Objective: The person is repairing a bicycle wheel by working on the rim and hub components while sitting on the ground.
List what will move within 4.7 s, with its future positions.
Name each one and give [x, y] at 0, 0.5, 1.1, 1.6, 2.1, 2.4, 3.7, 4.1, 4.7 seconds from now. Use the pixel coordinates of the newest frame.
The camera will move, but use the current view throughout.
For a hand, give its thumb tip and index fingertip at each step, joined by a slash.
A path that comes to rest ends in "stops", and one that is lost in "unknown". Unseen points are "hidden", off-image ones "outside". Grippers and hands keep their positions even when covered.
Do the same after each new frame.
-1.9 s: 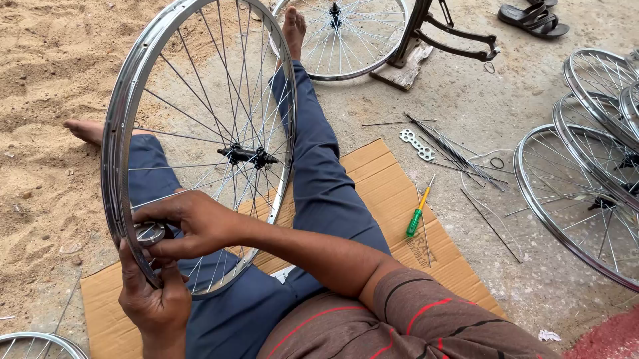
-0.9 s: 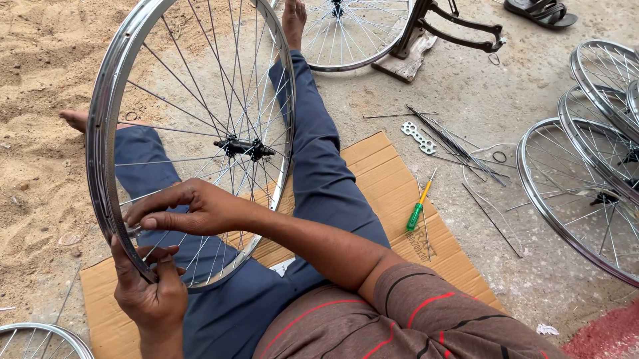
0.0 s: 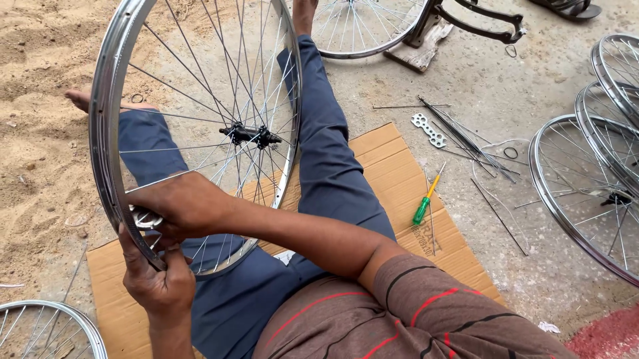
chrome spoked bicycle wheel: [229, 129] [232, 130] [232, 130] [232, 130] [232, 130] [230, 130] [246, 121] [241, 124] [223, 152]
round metal spoke wrench: [146, 219] [153, 230] [153, 230] [155, 230] [154, 226] [151, 225] [202, 196] [189, 195] [126, 181]
left hand: [169, 242]/[118, 225] [172, 249]/[128, 233] [174, 250]/[128, 237] [176, 250]/[129, 240] [175, 250]/[130, 238] [173, 248]/[128, 236] [68, 285]/[46, 230] [198, 260]/[145, 218] [136, 240]/[98, 199]
right hand: [151, 233]/[125, 205] [163, 243]/[134, 212] [157, 238]/[135, 212] [158, 243]/[135, 215] [162, 254]/[136, 218] [163, 251]/[136, 214] [204, 218]/[182, 176] [189, 216]/[172, 174] [128, 206]/[122, 155]

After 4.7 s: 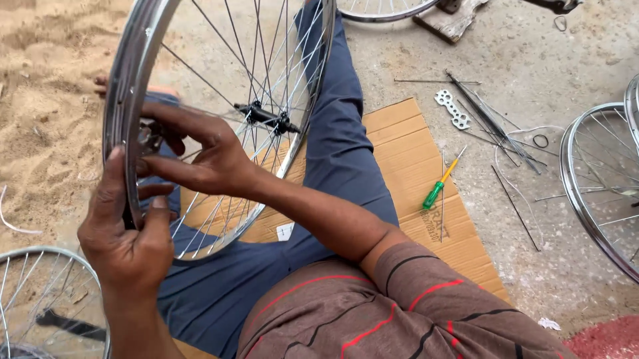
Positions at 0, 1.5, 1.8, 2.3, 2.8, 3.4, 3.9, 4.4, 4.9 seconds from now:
chrome spoked bicycle wheel: [247, 113] [220, 129] [228, 128] [231, 127] [265, 94] [244, 92] [247, 99] [213, 117] [229, 120]
round metal spoke wrench: [147, 137] [115, 153] [129, 142] [127, 150] [218, 137] [182, 157] [178, 161] [130, 166] [145, 166]
left hand: [157, 196]/[119, 153] [139, 212]/[87, 175] [145, 208]/[97, 168] [149, 208]/[102, 167] [196, 197]/[165, 168] [197, 202]/[163, 168] [167, 200]/[140, 166] [128, 206]/[92, 175] [145, 203]/[113, 174]
right hand: [149, 163]/[143, 108] [119, 155]/[99, 129] [113, 170]/[118, 153] [133, 154]/[119, 123] [208, 155]/[210, 107] [191, 161]/[181, 153] [174, 172]/[159, 143] [142, 178]/[114, 135] [141, 167]/[122, 131]

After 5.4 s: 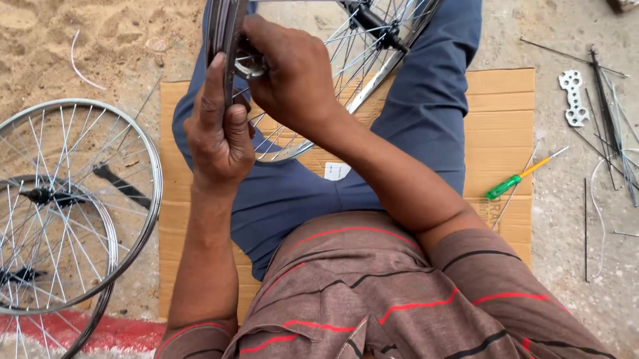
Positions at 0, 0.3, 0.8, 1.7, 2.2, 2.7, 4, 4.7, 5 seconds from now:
chrome spoked bicycle wheel: [354, 28] [360, 22] [378, 1] [381, 20] [385, 7] [386, 24] [360, 36] [343, 31] [327, 29]
round metal spoke wrench: [249, 64] [252, 55] [314, 43] [259, 72] [256, 76] [264, 87] [245, 96] [227, 91] [228, 85]
left hand: [239, 109]/[217, 63] [243, 107]/[222, 64] [279, 108]/[244, 76] [246, 110]/[232, 67] [249, 114]/[231, 72] [258, 116]/[242, 76] [236, 119]/[215, 86] [220, 116]/[194, 75] [211, 117]/[178, 75]
right hand: [252, 67]/[247, 32] [242, 62]/outside [304, 77]/[318, 49] [262, 97]/[253, 46] [265, 67]/[253, 56] [273, 64]/[257, 64] [253, 123]/[245, 84] [221, 98]/[218, 59] [229, 103]/[227, 76]

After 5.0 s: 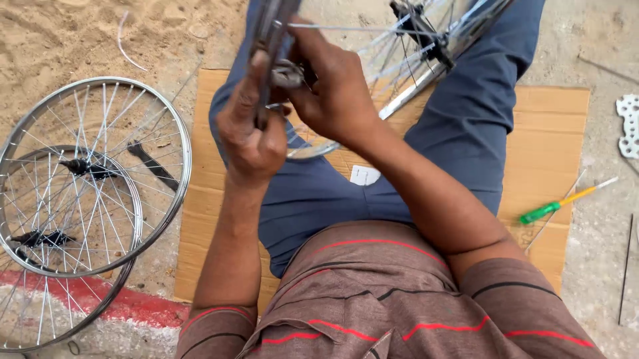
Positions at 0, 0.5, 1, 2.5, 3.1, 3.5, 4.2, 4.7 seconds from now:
chrome spoked bicycle wheel: [398, 34] [389, 59] [388, 78] hidden [466, 5] [474, 28] [475, 30] [482, 37]
round metal spoke wrench: [286, 76] [358, 64] [373, 73] [340, 118] [402, 106] [346, 103] [371, 94] [386, 89]
left hand: [267, 103]/[255, 59] [301, 106]/[294, 65] [315, 120]/[297, 80] unknown
right hand: [283, 93]/[287, 67] [332, 58]/[333, 50] [345, 67]/[346, 60] [354, 147]/[348, 111] [391, 132]/[409, 85] [367, 103]/[348, 94] [347, 128]/[350, 109] [385, 99]/[392, 78]

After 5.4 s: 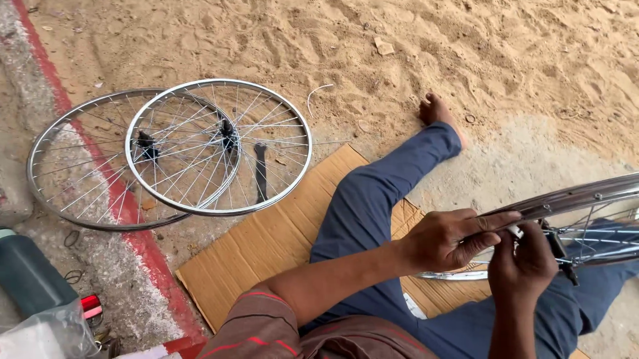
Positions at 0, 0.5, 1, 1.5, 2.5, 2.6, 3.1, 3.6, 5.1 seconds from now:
chrome spoked bicycle wheel: [567, 240] [566, 242] [578, 216] [565, 222] [565, 219] [569, 218] [555, 218] [569, 224] [495, 249]
round metal spoke wrench: [514, 231] [512, 236] [483, 201] [466, 200] [467, 205] [456, 201] [457, 193] [476, 195] hidden
left hand: [496, 245]/[510, 215] [492, 249]/[509, 218] [468, 211]/[487, 189] [446, 205]/[461, 181] [444, 207]/[461, 185] [446, 207]/[462, 185] [438, 201]/[454, 179] [455, 200]/[473, 177] [482, 231]/[530, 201]
right hand: [504, 230]/[517, 216] [535, 233]/[509, 234] [466, 212]/[485, 195] [458, 199]/[482, 180] [456, 205]/[478, 192] [446, 200]/[465, 187] [445, 199]/[467, 186] [457, 212]/[478, 195] unknown

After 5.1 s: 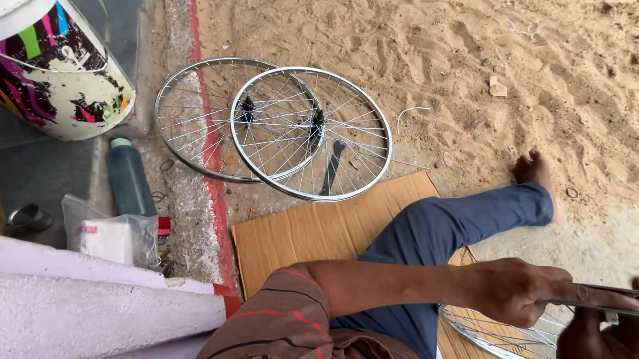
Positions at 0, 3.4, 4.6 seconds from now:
chrome spoked bicycle wheel: [549, 327] [539, 329] outside
left hand: [538, 304]/[611, 295] [532, 304]/[584, 300] [521, 286]/[611, 292]

